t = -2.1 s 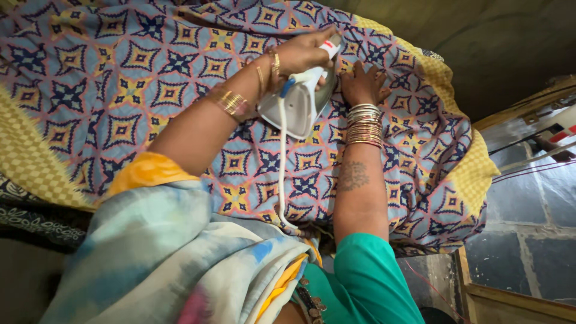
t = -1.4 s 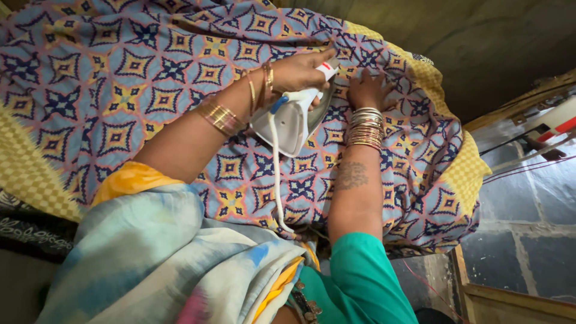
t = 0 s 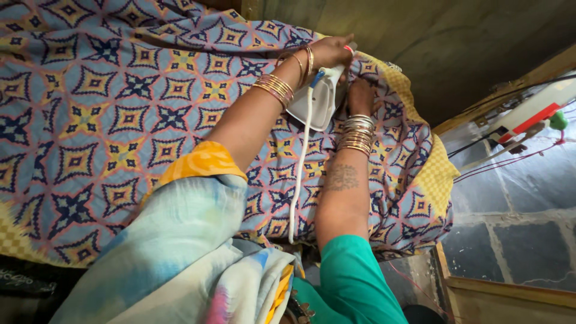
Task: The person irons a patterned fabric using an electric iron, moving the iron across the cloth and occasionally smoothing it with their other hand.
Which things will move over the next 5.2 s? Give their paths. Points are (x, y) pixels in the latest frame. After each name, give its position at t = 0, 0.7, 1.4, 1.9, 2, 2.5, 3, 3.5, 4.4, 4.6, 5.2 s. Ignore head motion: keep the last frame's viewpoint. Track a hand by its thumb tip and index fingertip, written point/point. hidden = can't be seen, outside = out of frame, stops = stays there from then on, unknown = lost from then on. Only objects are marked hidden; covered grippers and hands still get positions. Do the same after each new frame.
white and grey electric iron: (322, 88) (234, 134) (210, 155) (231, 130) (231, 129) (187, 168) (219, 120) (214, 134) (221, 129) (232, 112) (218, 140)
left hand: (351, 58)/(352, 35) (251, 112)/(261, 74) (217, 138)/(236, 93) (250, 105)/(261, 68) (248, 106)/(258, 68) (192, 154)/(214, 106) (237, 93)/(237, 54) (235, 108)/(236, 68) (241, 104)/(242, 65) (250, 86)/(254, 49) (230, 118)/(246, 81)
right hand: (348, 82)/(354, 80) (310, 88)/(317, 80) (289, 107)/(304, 86) (289, 108)/(304, 87) (291, 108)/(305, 87) (264, 118)/(266, 92) (265, 119)/(268, 96) (266, 120)/(269, 96) (269, 120)/(276, 93) (273, 117)/(284, 91) (278, 114)/(289, 90)

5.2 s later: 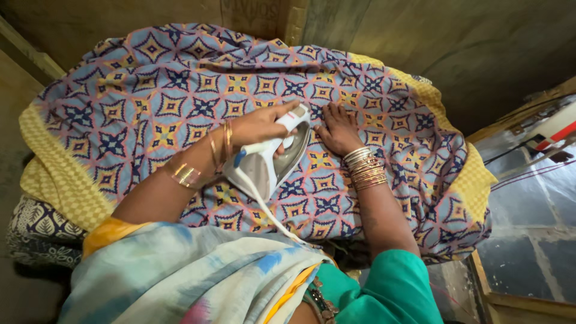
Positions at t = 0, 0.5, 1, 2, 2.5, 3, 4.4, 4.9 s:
white and grey electric iron: (272, 153) (294, 120) (278, 149) (309, 138) (317, 133) (336, 132) (336, 127) (306, 137)
left hand: (285, 134)/(295, 102) (312, 99)/(319, 67) (290, 130)/(298, 97) (331, 121)/(337, 90) (340, 118)/(344, 85) (360, 116)/(369, 87) (358, 111)/(362, 81) (325, 121)/(328, 90)
right hand: (317, 129)/(327, 108) (323, 125)/(332, 106) (323, 124)/(332, 107) (360, 104)/(364, 96) (368, 112)/(372, 100) (378, 116)/(373, 114) (364, 119)/(368, 102) (341, 125)/(341, 105)

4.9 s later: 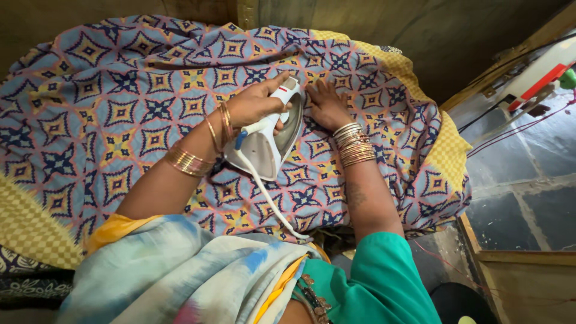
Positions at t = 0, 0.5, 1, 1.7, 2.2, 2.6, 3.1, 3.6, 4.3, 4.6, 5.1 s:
white and grey electric iron: (270, 129) (274, 113) (242, 131) (219, 138) (218, 135) (193, 138) (199, 113) (180, 143) (197, 123) (192, 136) (196, 134)
left hand: (286, 109)/(287, 74) (291, 90)/(289, 55) (255, 109)/(251, 74) (229, 115)/(223, 77) (226, 107)/(218, 74) (198, 108)/(188, 73) (199, 80)/(181, 50) (184, 117)/(179, 82) (196, 95)/(184, 60) (191, 107)/(184, 74) (189, 102)/(184, 68)
right hand: (311, 109)/(309, 87) (313, 107)/(310, 85) (299, 115)/(295, 92) (282, 114)/(278, 91) (262, 98)/(263, 75) (258, 104)/(263, 78) (249, 114)/(254, 85) (250, 112)/(253, 84) (423, 36)/(458, 21) (531, 60)/outside (543, 70)/outside

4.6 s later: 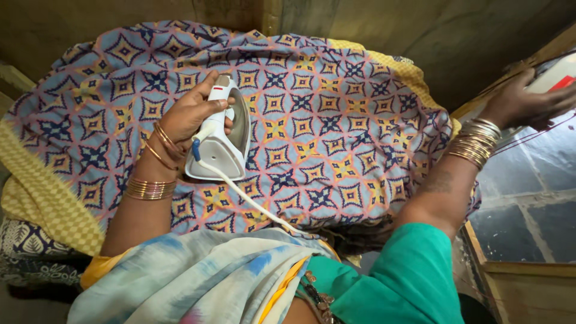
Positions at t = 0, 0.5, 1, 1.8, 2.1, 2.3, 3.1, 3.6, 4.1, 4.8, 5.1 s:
white and grey electric iron: (220, 131) (223, 129) (222, 129) (224, 126) (239, 123) (227, 122) (211, 108) (204, 116) (190, 132) (190, 149) (176, 144)
blue patterned fabric with yellow border: (245, 131) (245, 131) (245, 131) (245, 131) (245, 131) (245, 131) (245, 131) (245, 131) (245, 131) (233, 149) (221, 151)
left hand: (223, 102)/(215, 73) (221, 98)/(216, 68) (221, 101)/(214, 71) (226, 97)/(213, 68) (229, 86)/(216, 65) (195, 87)/(189, 68) (165, 108)/(143, 85) (159, 105)/(143, 85) (129, 90)/(116, 76) (80, 94)/(80, 88) (82, 89)/(62, 81)
right hand: (538, 70)/outside (549, 80)/outside (548, 68)/(575, 73) (475, 68)/(527, 60) (275, 101)/(280, 71) (226, 110)/(229, 82) (217, 94)/(207, 70) (210, 100)/(198, 76) (192, 117)/(176, 92) (195, 135)/(177, 109) (179, 131)/(164, 105)

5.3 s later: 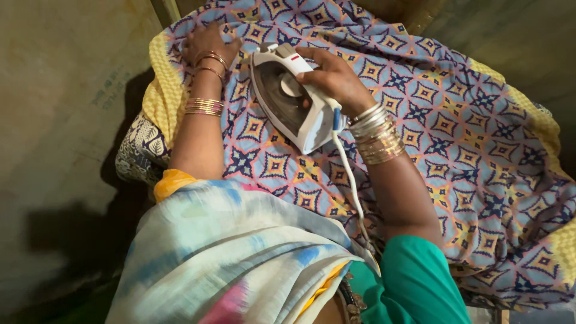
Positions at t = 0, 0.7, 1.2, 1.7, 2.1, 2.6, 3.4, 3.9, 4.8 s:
white and grey electric iron: (292, 95) (313, 137) (274, 115) (303, 143) (282, 111) (324, 155) (322, 80) (343, 88) (372, 116)
blue patterned fabric with yellow border: (340, 135) (345, 149) (337, 153) (361, 151) stops
left hand: (239, 42)/(217, 24) (196, 50)/(191, 51) (216, 60)/(200, 38) (240, 76)/(244, 65) (224, 70)/(236, 56) (256, 58)/(248, 52) (271, 68)/(268, 49) (295, 75)/(292, 50) (302, 89)/(298, 65)
right hand: (301, 78)/(294, 53) (325, 126)/(313, 96) (281, 101)/(272, 72) (315, 130)/(300, 102) (286, 94)/(277, 68) (337, 144)/(324, 112) (328, 57)/(327, 39) (354, 68)/(353, 52) (384, 95)/(383, 76)

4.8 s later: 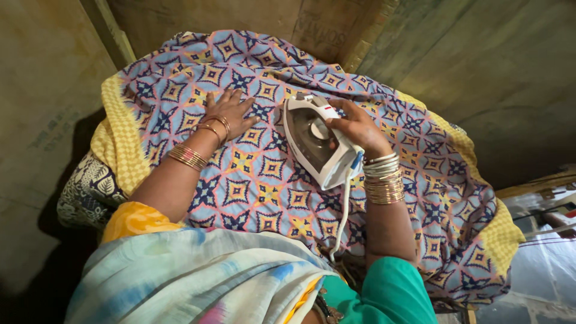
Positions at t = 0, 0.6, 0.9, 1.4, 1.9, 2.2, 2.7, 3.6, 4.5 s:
white and grey electric iron: (320, 140) (303, 106) (335, 140) (332, 118) (351, 133) (371, 151) (358, 123) (398, 157) (398, 151)
left hand: (257, 120)/(252, 99) (256, 118)/(251, 97) (257, 119)/(251, 99) (286, 155)/(288, 127) (261, 124)/(252, 100) (257, 122)/(248, 97) (256, 120)/(248, 97) (338, 146)/(334, 124) (335, 145)/(332, 123)
right hand: (328, 121)/(326, 106) (311, 85)/(312, 72) (347, 125)/(345, 108) (342, 99)/(340, 85) (363, 117)/(364, 105) (386, 136)/(385, 123) (371, 104)/(372, 94) (418, 143)/(412, 129) (419, 137)/(412, 124)

